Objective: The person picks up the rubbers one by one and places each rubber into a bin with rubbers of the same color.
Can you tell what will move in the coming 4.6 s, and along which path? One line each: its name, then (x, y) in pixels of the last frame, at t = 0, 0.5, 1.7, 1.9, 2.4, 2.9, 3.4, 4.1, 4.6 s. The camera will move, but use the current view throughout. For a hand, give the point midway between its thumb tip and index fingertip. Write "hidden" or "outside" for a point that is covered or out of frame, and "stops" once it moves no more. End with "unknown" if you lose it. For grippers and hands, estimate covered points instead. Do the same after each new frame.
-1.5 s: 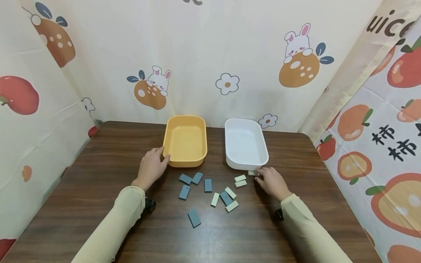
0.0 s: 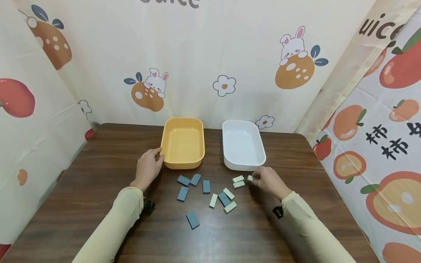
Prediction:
pale green rubber: (251, 178) (251, 168) (237, 157) (236, 158) stops
right hand: (253, 182) (254, 170) (239, 159) (238, 160) (237, 161) (237, 157) (237, 155) (235, 155) (230, 161)

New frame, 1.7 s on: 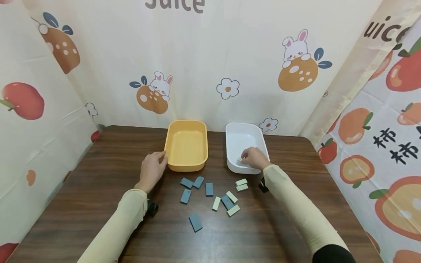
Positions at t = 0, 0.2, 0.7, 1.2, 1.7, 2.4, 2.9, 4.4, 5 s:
right hand: (242, 162) (242, 163) (240, 164) (240, 160) (240, 157) (238, 158) (233, 164) (235, 186) (238, 185)

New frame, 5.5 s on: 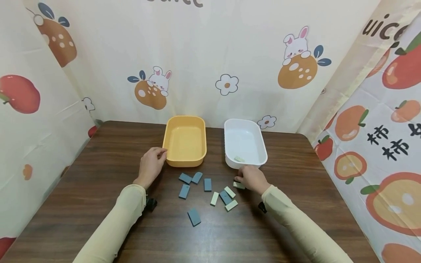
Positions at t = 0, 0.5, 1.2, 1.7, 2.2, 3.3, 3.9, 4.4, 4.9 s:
pale green rubber: (237, 179) (239, 179) (239, 174) (242, 165) (244, 159) (242, 157) stops
right hand: (238, 181) (240, 181) (240, 176) (243, 168) (244, 162) (245, 158) stops

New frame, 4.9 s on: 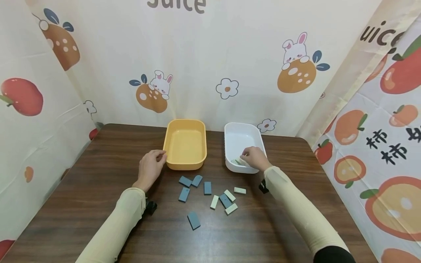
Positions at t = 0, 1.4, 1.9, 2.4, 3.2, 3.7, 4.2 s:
left hand: (165, 154) (164, 154) (165, 155) (177, 161) (188, 182) stops
right hand: (242, 158) (255, 162) (265, 162) stops

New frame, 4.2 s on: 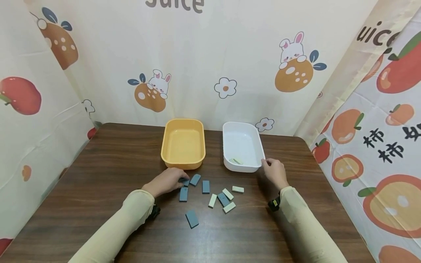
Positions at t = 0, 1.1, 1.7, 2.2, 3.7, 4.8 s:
blue rubber: (184, 181) (184, 167) (177, 155) (176, 155) hidden hidden
left hand: (185, 184) (186, 168) (180, 156) (179, 157) (185, 154) (196, 165)

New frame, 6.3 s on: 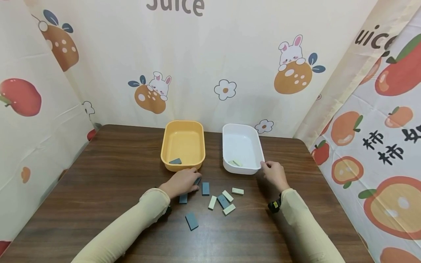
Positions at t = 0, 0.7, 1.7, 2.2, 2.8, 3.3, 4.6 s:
blue rubber: (196, 181) (196, 180) (194, 172) (189, 161) (185, 153) (186, 152) (187, 161)
left hand: (199, 184) (198, 184) (198, 175) (194, 164) (188, 155) (188, 155) (191, 156)

